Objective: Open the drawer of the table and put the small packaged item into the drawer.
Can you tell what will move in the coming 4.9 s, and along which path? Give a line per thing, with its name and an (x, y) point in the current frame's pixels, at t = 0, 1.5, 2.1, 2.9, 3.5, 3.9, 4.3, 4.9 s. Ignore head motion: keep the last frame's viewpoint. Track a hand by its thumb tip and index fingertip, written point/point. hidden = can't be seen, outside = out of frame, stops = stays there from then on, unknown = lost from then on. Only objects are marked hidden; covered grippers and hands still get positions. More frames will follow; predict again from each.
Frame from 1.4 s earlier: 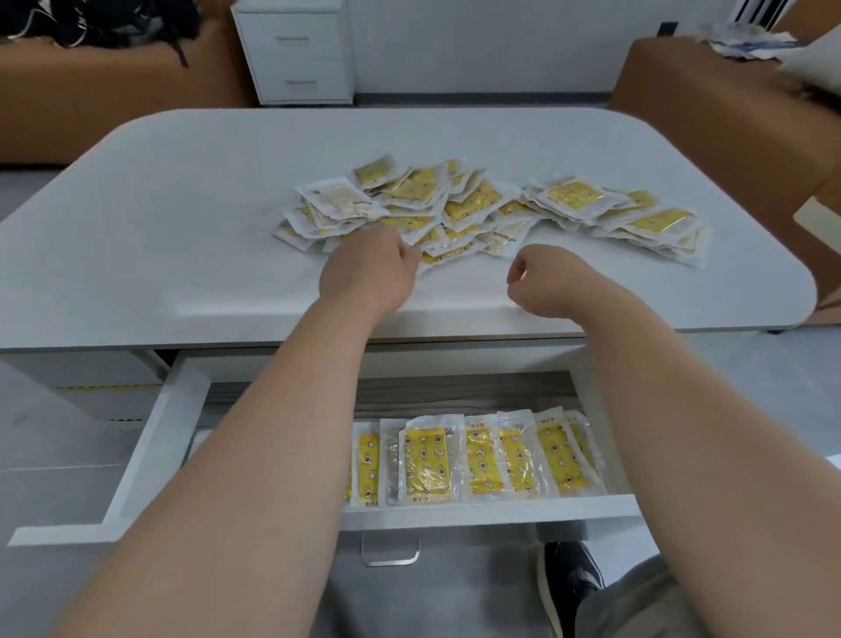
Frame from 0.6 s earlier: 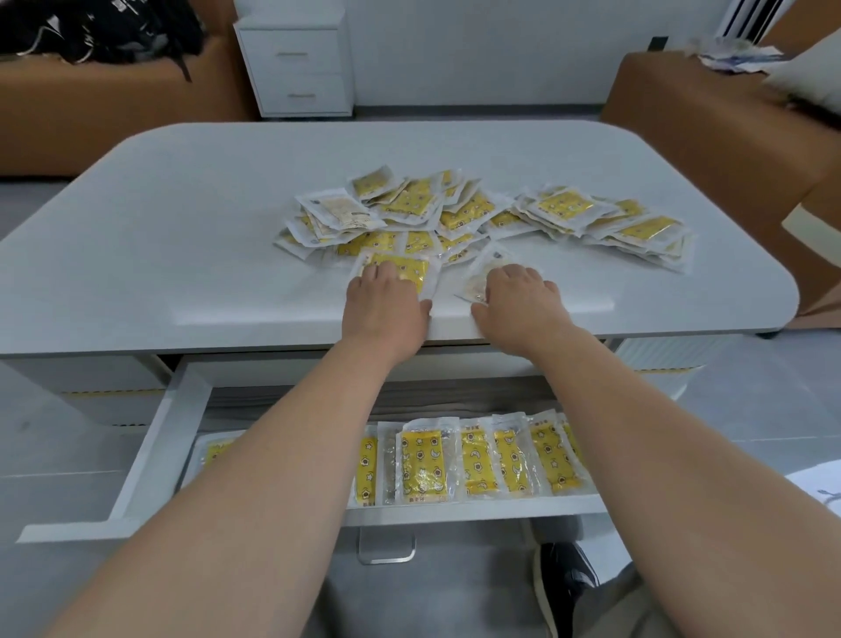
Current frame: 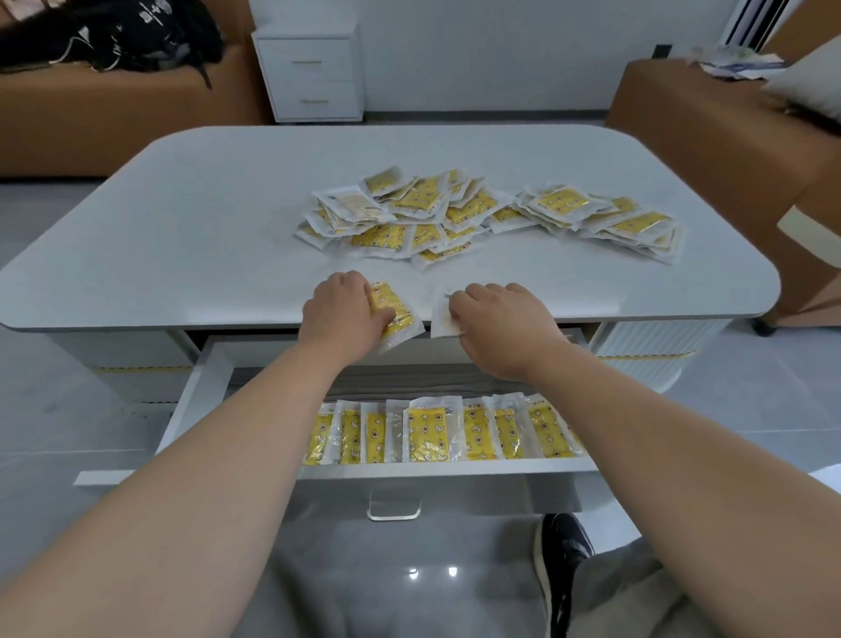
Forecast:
yellow and white packet: (390, 313) (334, 404) (370, 439) stops
yellow and white packet: (448, 316) (395, 438) (409, 437) stops
yellow and white packet: (381, 237) (381, 237) (381, 237) (381, 237) (347, 265) (357, 300) (354, 318) (325, 340)
yellow and white packet: (444, 251) (444, 251) (444, 251) (424, 255) (415, 268) (414, 290) (409, 304) (414, 302)
yellow and white packet: (426, 237) (426, 237) (426, 237) (426, 237) (382, 252) (377, 261) stops
left hand: (392, 307)/(368, 295) (345, 395)/(338, 380) (383, 446)/(361, 406) (367, 251)/(335, 216) (368, 289)/(341, 291) (361, 305)/(344, 304) (362, 319)/(348, 275) (318, 320)/(341, 297)
right hand: (463, 321)/(459, 313) (396, 413)/(398, 385) (441, 367)/(438, 370) (420, 266)/(425, 233) (411, 294)/(422, 289) (417, 300)/(420, 282) (407, 313)/(423, 292) (418, 288)/(420, 274)

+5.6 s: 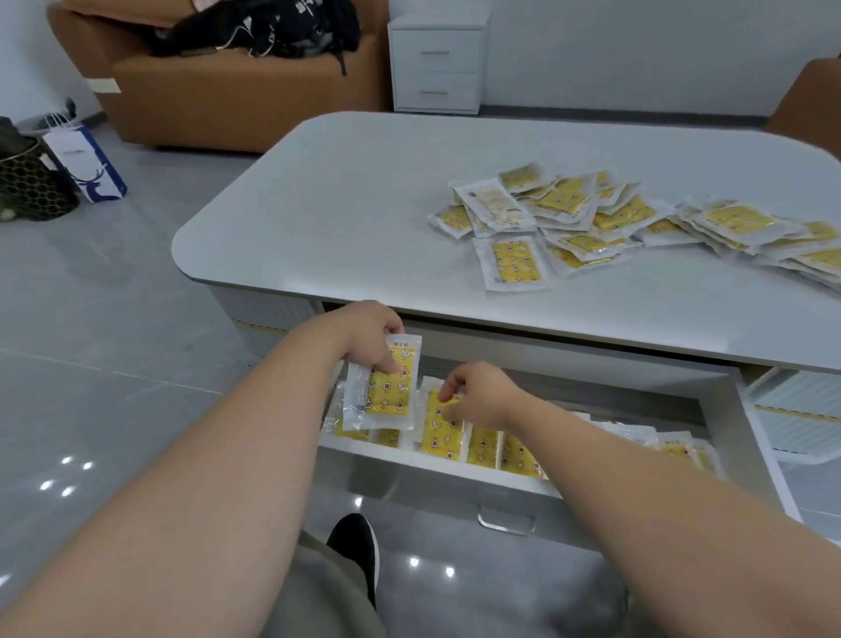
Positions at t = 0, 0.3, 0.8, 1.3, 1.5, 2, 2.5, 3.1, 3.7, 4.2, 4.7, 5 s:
yellow and white packet: (388, 381) (376, 389) (414, 419) (413, 430) (414, 429) (423, 420) stops
yellow and white packet: (514, 260) (514, 260) (514, 260) (514, 260) (514, 260) (515, 262) (509, 290) (505, 302) (474, 330) (382, 405) (385, 423) (390, 429)
yellow and white packet: (576, 257) (576, 257) (576, 257) (576, 257) (576, 257) (568, 256) (554, 284) (556, 293) (543, 314) (435, 322) (425, 344) (405, 371)
left hand: (399, 370)/(401, 347) (385, 378)/(388, 361) (423, 414)/(423, 394) (424, 430)/(405, 398) (425, 427)/(414, 372) (510, 268)/(494, 261) (505, 289)/(495, 290) (507, 308)/(485, 278) (472, 305)/(471, 296) (386, 395)/(392, 373) (393, 428)/(385, 375) (348, 363)/(352, 343)
right hand: (445, 413)/(445, 402) (450, 422)/(433, 415) (474, 380)/(449, 358) (468, 362)/(445, 341) (460, 342)/(442, 327) (558, 277)/(564, 257) (575, 288)/(559, 287) (568, 305)/(582, 288) (543, 329)/(574, 294) (441, 330)/(436, 300) (435, 345)/(424, 320) (418, 370)/(403, 355)

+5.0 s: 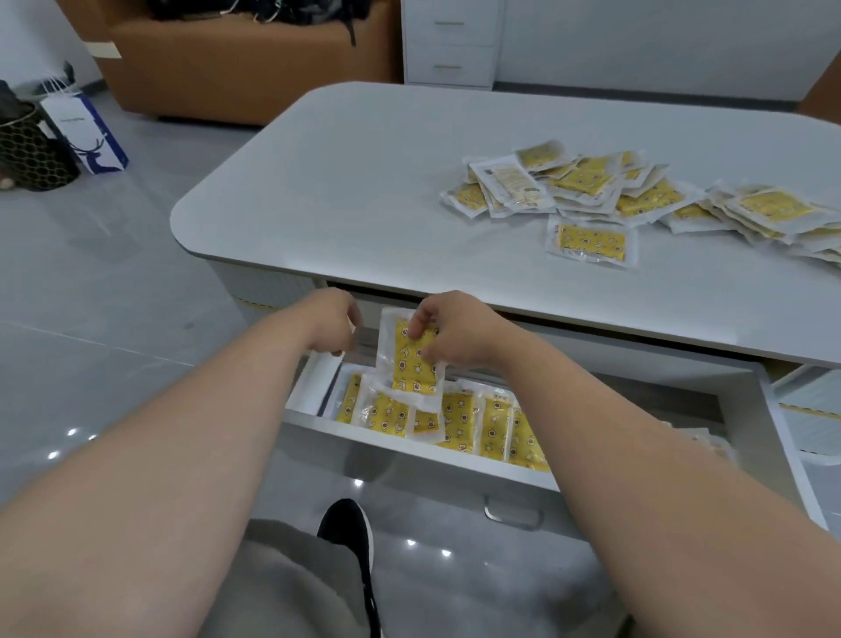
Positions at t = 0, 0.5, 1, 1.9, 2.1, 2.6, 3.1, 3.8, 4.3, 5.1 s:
yellow and white packet: (413, 358) (349, 395) (348, 400) hidden hidden hidden (367, 403) (367, 403) hidden hidden
yellow and white packet: (469, 197) (469, 197) (469, 197) (473, 194) (475, 203) (483, 272) (462, 295) (411, 331) (354, 393) (350, 397)
yellow and white packet: (593, 242) (593, 242) (593, 242) (592, 239) (595, 244) (570, 266) (549, 282) (495, 293) (446, 381) (429, 398)
left hand: (353, 347)/(357, 326) (316, 302)/(321, 293) (326, 300)/(325, 288) (507, 240)/(480, 205) (512, 240)/(478, 222) (473, 276)/(473, 264) (469, 292)/(449, 272) (415, 323)/(415, 315) (363, 398)/(375, 366) (351, 400)/(373, 347)
right hand: (427, 357)/(411, 341) (368, 386)/(355, 382) (365, 387)/(352, 379) (591, 264)/(600, 240) (598, 261)/(604, 253) (568, 282)/(577, 280) (564, 298)/(564, 243) (523, 272)/(514, 239) (445, 364)/(428, 329) (435, 377)/(423, 352)

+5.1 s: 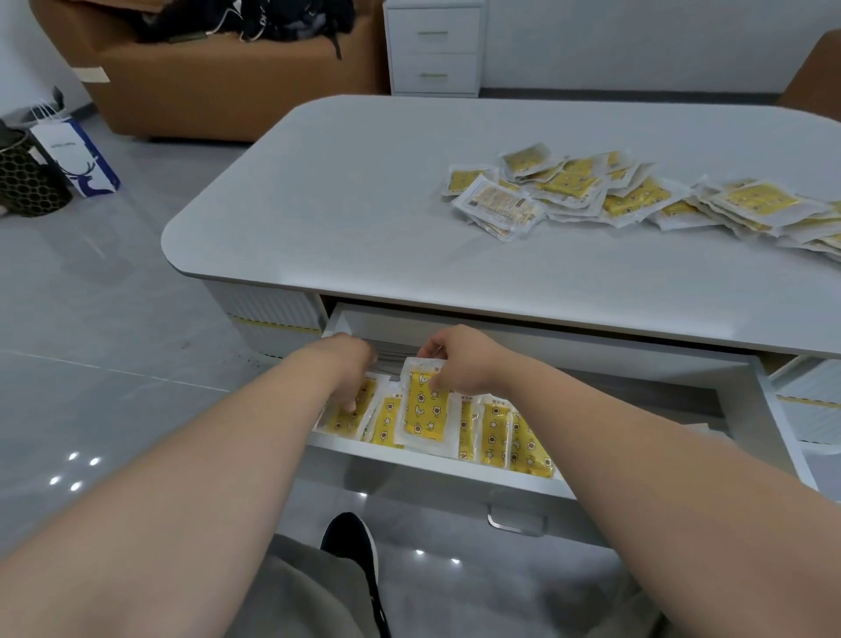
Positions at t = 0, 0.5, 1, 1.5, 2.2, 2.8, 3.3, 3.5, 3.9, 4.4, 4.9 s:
yellow and white packet: (348, 409) (339, 408) (330, 406) (349, 403) stops
yellow and white packet: (427, 406) (386, 408) (376, 413) stops
yellow and white packet: (499, 204) (499, 204) (499, 204) (499, 204) (499, 202) (475, 277) (427, 265) (415, 293) (415, 340) (403, 386) (419, 414)
yellow and white packet: (495, 228) (495, 228) (495, 228) (495, 228) (526, 218) (483, 284) (437, 268) (429, 305) (477, 351) (497, 388) (480, 419)
left hand: (349, 412)/(370, 358) (337, 379)/(364, 364) (330, 370)/(358, 356) (394, 258)/(388, 263) (544, 231)/(512, 212) (492, 297)/(461, 264) (417, 238)/(415, 265) (421, 233)/(417, 260) (414, 293)/(418, 313) (413, 342)/(407, 355) (429, 392)/(427, 376)
right hand: (432, 385)/(420, 361) (401, 388)/(387, 364) (388, 394)/(386, 365) (419, 357)/(399, 335) (599, 252)/(590, 234) (528, 259)/(517, 223) (441, 284)/(443, 249) (425, 270)/(440, 254) (484, 324)/(506, 316) (509, 367)/(507, 355) (499, 406)/(500, 378)

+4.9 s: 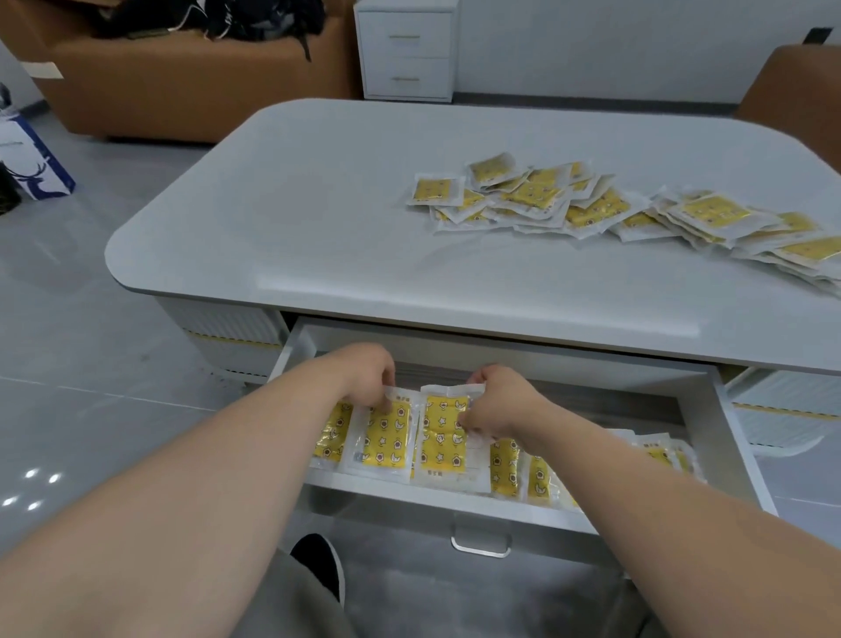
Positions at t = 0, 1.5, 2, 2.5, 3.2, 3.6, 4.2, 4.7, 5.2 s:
yellow and white packet: (447, 435) (410, 448) stops
yellow and white packet: (434, 189) (434, 189) (434, 189) (429, 192) (402, 257) (410, 252) (402, 255) (447, 261) (445, 408)
yellow and white packet: hidden (537, 191) (537, 191) (533, 201) (527, 263) (529, 250) (523, 249) (597, 240) (543, 405)
pile of yellow and white packets: (543, 196) (543, 196) (543, 196) (530, 201) (532, 254) (544, 258) stops
left hand: (393, 410)/(392, 392) (437, 264)/(425, 274) (509, 195)/(491, 178) (521, 200)/(500, 174) (509, 261)/(482, 225) (421, 257)/(403, 260) (401, 286)/(373, 243) (434, 244)/(424, 237) (440, 416)/(448, 382)
right hand: (464, 424)/(466, 394) (494, 364)/(490, 372) (557, 204)/(576, 183) (547, 193)/(567, 176) (540, 253)/(560, 222) (532, 236)/(554, 227) (531, 281)/(555, 242) (593, 237)/(613, 211) (544, 398)/(550, 369)

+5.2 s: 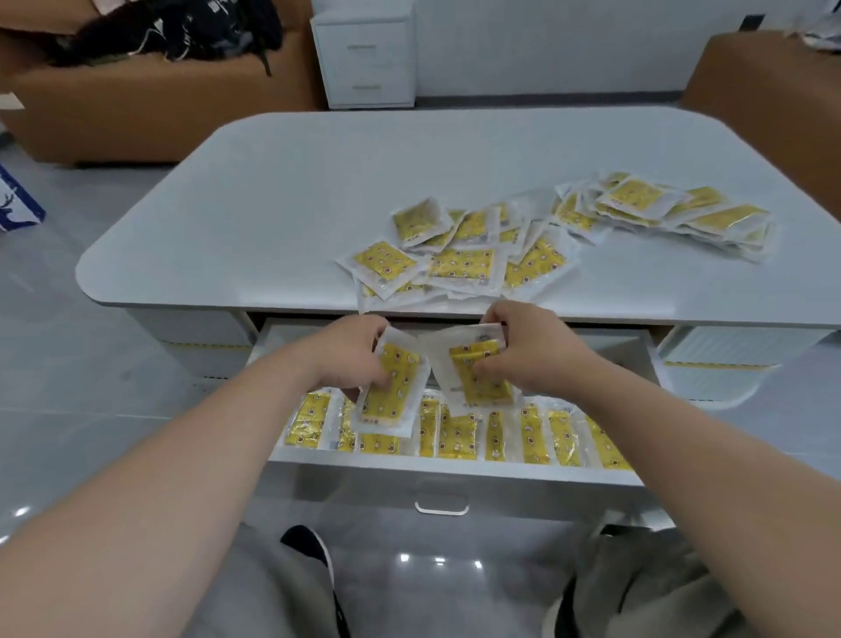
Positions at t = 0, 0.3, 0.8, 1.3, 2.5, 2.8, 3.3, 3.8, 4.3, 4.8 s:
yellow and white packet: (393, 381) (422, 413) (421, 426) (412, 425) stops
yellow and white packet: (476, 370) (482, 408) (473, 415) (464, 432) stops
left hand: (390, 389)/(397, 359) (412, 423)/(422, 402) (419, 433)/(404, 373) (420, 358)/(427, 339) (394, 273)/(362, 268) (396, 273)/(352, 266) (405, 277)/(359, 239) (401, 278)/(367, 238) (399, 278)/(373, 228) (391, 247)/(375, 228)
right hand: (478, 364)/(483, 339) (497, 394)/(483, 360) (487, 406)/(473, 378) (465, 429)/(462, 387) (461, 287)/(475, 260) (466, 285)/(470, 253) (466, 285)/(472, 233) (475, 292)/(489, 246) (485, 290)/(503, 248) (482, 279)/(489, 233)

